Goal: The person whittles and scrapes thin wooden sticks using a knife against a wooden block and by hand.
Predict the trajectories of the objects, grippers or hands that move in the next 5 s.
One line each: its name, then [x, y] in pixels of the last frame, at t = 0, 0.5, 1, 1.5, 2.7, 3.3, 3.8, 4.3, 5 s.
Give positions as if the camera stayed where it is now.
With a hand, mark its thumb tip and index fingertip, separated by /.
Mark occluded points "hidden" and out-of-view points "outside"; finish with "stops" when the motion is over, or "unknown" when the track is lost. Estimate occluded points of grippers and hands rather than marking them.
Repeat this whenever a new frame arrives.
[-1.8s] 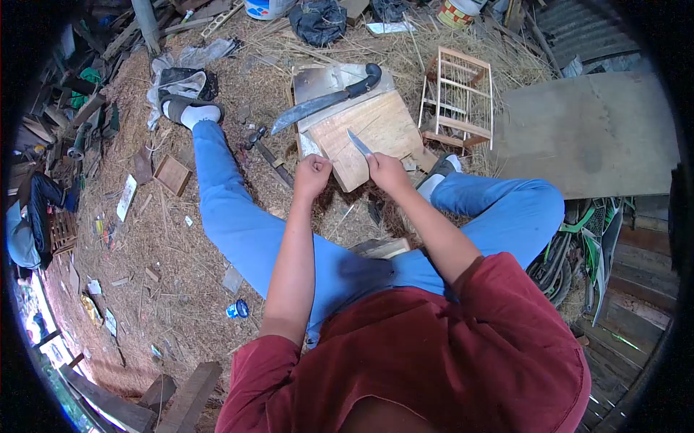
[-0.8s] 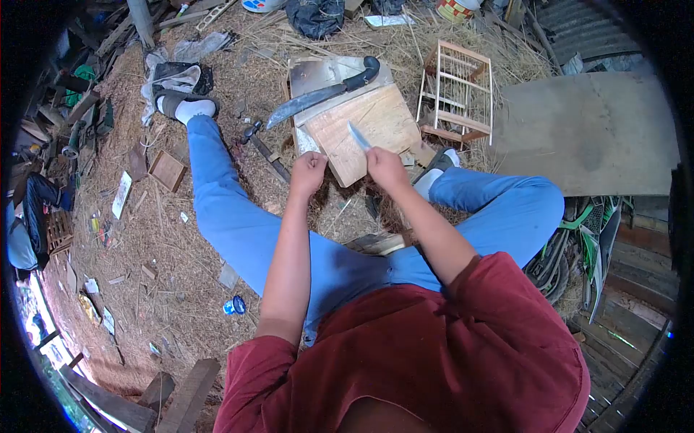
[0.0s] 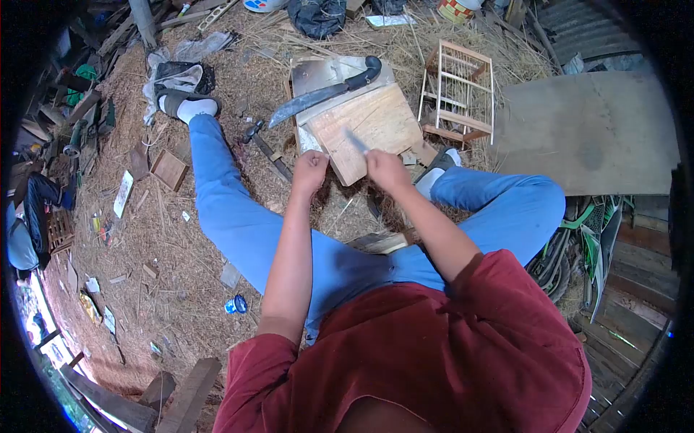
small knife with black handle: [362, 147] [356, 154] [346, 164] [351, 163] [350, 164] [356, 157] [367, 147] [369, 148] [362, 151]
right hand: [367, 153]/[369, 158] [362, 160]/[366, 165] [356, 170]/[360, 175] [357, 170]/[364, 175] [361, 169]/[364, 174] [365, 162]/[368, 169] [369, 156]/[370, 162] [372, 152]/[375, 161] [365, 160]/[366, 166]

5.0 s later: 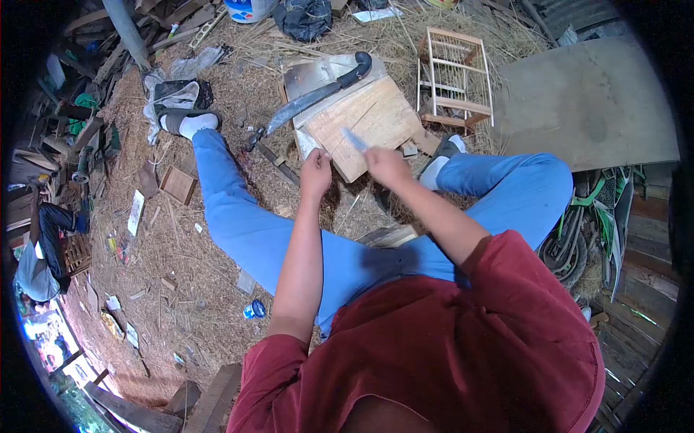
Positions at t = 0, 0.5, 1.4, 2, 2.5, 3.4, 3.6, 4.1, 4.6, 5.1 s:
small knife with black handle: [361, 146] [358, 148] [352, 156] [354, 158] [361, 149] [398, 114] [398, 101] [422, 75] [438, 73] [445, 82]
thin wooden stick: [344, 135] [342, 134] [343, 135] [344, 134] [343, 135] [346, 138] [357, 138] [372, 127] [376, 125] [357, 115]
left hand: [328, 154]/[329, 158] [327, 153]/[327, 157] [327, 153]/[327, 156] [327, 153]/[327, 156] [325, 153]/[327, 158] [326, 154]/[330, 159] [337, 153]/[341, 159] [349, 158]/[350, 161] [345, 156]/[343, 160] [328, 137]/[329, 126]
right hand: [365, 155]/[367, 161] [363, 154]/[368, 160] [362, 160]/[366, 165] [361, 162]/[368, 168] [366, 154]/[370, 161] [389, 118]/[387, 134] [386, 101]/[385, 113] [405, 82]/[401, 90] [418, 82]/[416, 86] [426, 85]/[420, 92]

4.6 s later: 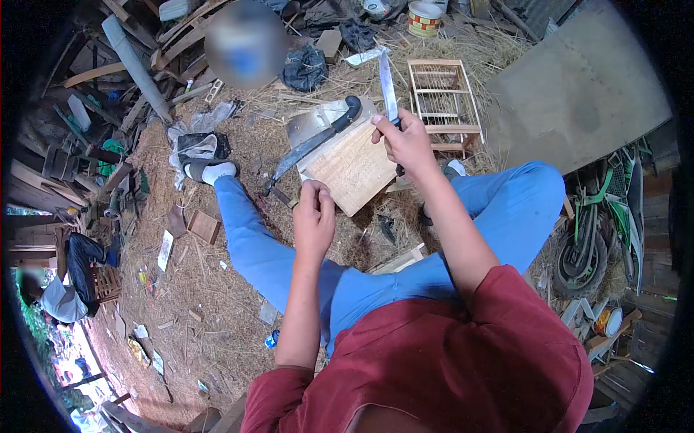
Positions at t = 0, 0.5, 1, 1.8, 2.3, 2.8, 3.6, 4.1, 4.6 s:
small knife with black handle: [391, 106] [395, 112] [400, 125] [351, 158] [336, 168] [334, 172] [337, 162] stops
thin wooden stick: [347, 161] [328, 155] [297, 165] [317, 158] stops
left hand: [326, 191]/[325, 194] [308, 176]/[311, 168] [276, 166]/[290, 159] [310, 175]/[309, 177] stops
right hand: [375, 118]/[376, 121] [377, 119]/[377, 126] [390, 136]/[379, 140] [360, 167]/[370, 167] [346, 173]/[356, 172] [343, 174]/[357, 177] [343, 169]/[356, 174] stops

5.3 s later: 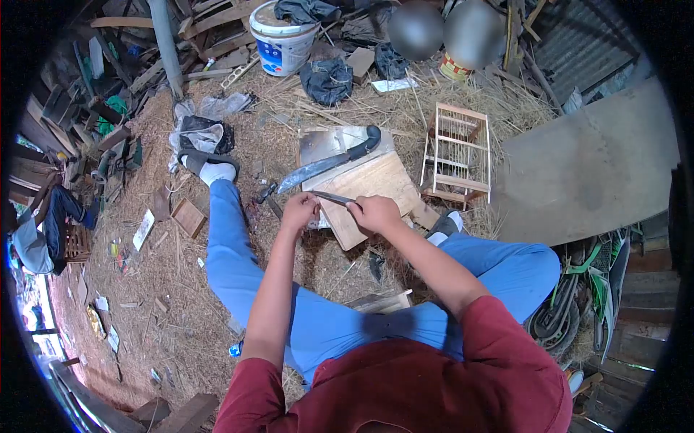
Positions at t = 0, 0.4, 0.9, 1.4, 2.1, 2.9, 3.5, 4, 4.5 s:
small knife with black handle: [342, 200] [343, 202] [347, 199] [347, 211] [343, 211] [354, 199] [357, 204] [343, 212] [345, 212]
right hand: [350, 208]/[362, 213] [353, 208]/[365, 213] [354, 205]/[366, 214] [356, 218]/[368, 222] [355, 212]/[366, 220] [359, 207]/[367, 214] [362, 212]/[370, 220] [356, 215]/[365, 223] [355, 220]/[366, 226]

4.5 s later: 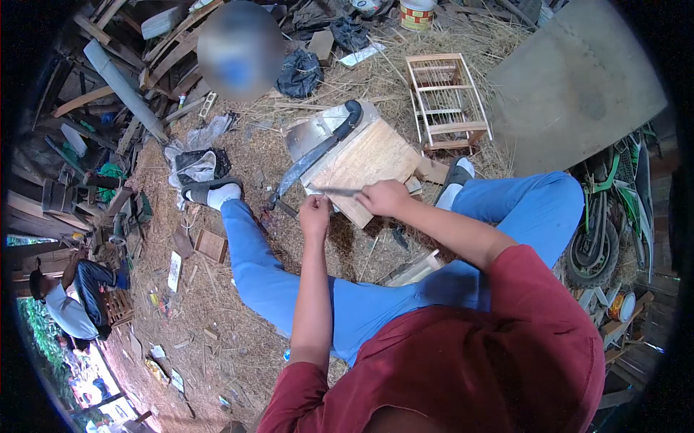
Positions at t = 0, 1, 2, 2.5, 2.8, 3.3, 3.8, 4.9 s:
small knife with black handle: [347, 193] [348, 191] [357, 173] [370, 116] [359, 63] [367, 2] [353, 36] [370, 58]
thin wooden stick: [326, 183] [327, 182] [328, 182] [328, 173] [345, 145] [359, 93] [345, 49] [362, 32]
left hand: [324, 197]/[324, 200] [325, 196]/[323, 200] [326, 197]/[324, 201] [327, 193]/[329, 197] [342, 177]/[344, 182] [357, 136]/[356, 137] [353, 89]/[352, 94] [363, 72]/[364, 75]
right hand: [359, 197]/[373, 199] [359, 196]/[374, 197] [365, 177]/[380, 181] [376, 122]/[388, 143] [356, 91]/[368, 104] [360, 44]/[363, 50] [380, 43]/[384, 55] [398, 69]/[419, 64]

